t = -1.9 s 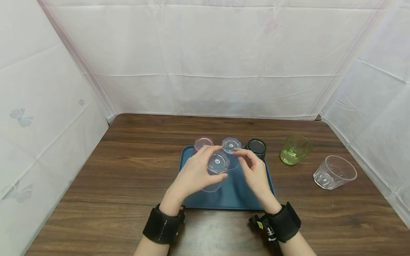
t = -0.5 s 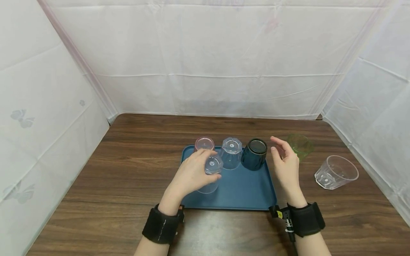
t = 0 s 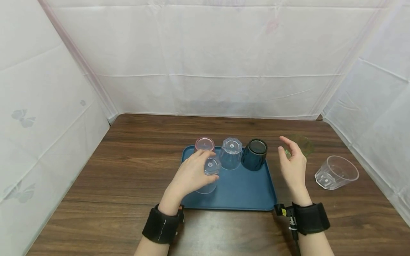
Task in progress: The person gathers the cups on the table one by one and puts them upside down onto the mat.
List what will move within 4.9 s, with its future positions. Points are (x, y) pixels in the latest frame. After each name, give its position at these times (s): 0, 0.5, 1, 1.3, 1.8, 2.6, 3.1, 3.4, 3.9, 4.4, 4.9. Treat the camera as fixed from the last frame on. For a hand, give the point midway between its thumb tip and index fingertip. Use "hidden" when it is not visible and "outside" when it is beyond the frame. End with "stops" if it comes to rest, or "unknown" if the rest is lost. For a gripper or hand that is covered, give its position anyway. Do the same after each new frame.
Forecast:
clear faceted plastic cup: (209, 174) (207, 176) (205, 177) (205, 177) (203, 177) (201, 179) stops
left hand: (212, 166) (210, 168) (209, 169) (207, 169) (206, 168) stops
right hand: (276, 142) (289, 141) (297, 141) (304, 142) (317, 145) (326, 152) (330, 155) (330, 157) stops

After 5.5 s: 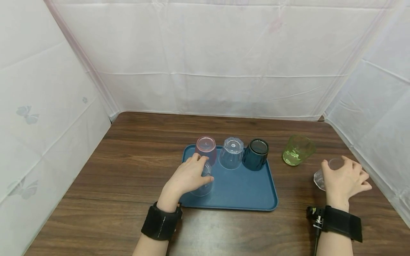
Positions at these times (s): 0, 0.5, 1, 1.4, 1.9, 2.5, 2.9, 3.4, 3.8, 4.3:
clear faceted plastic cup: (335, 174) (333, 169) (332, 165) (334, 164) (335, 157) (328, 152) (317, 150) (306, 150) (298, 149) (292, 150)
left hand: (206, 169) (206, 169) (207, 160) (207, 157) (208, 153) (214, 151) (215, 151) (220, 153) (221, 153) unknown
right hand: (333, 159) (341, 154) (343, 153) (348, 152) (353, 147) (346, 145) (337, 143) (325, 142) (317, 142) (311, 141)

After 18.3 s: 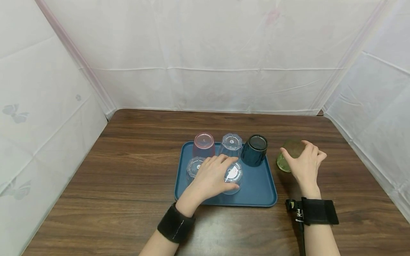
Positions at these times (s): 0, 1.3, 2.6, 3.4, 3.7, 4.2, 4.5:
green translucent cup: (291, 156) (289, 153) (288, 146) (286, 144) (285, 145) (281, 145) (278, 145)
right hand: (288, 146) (298, 143) (304, 136) (300, 135) (298, 139) (293, 138) (290, 139)

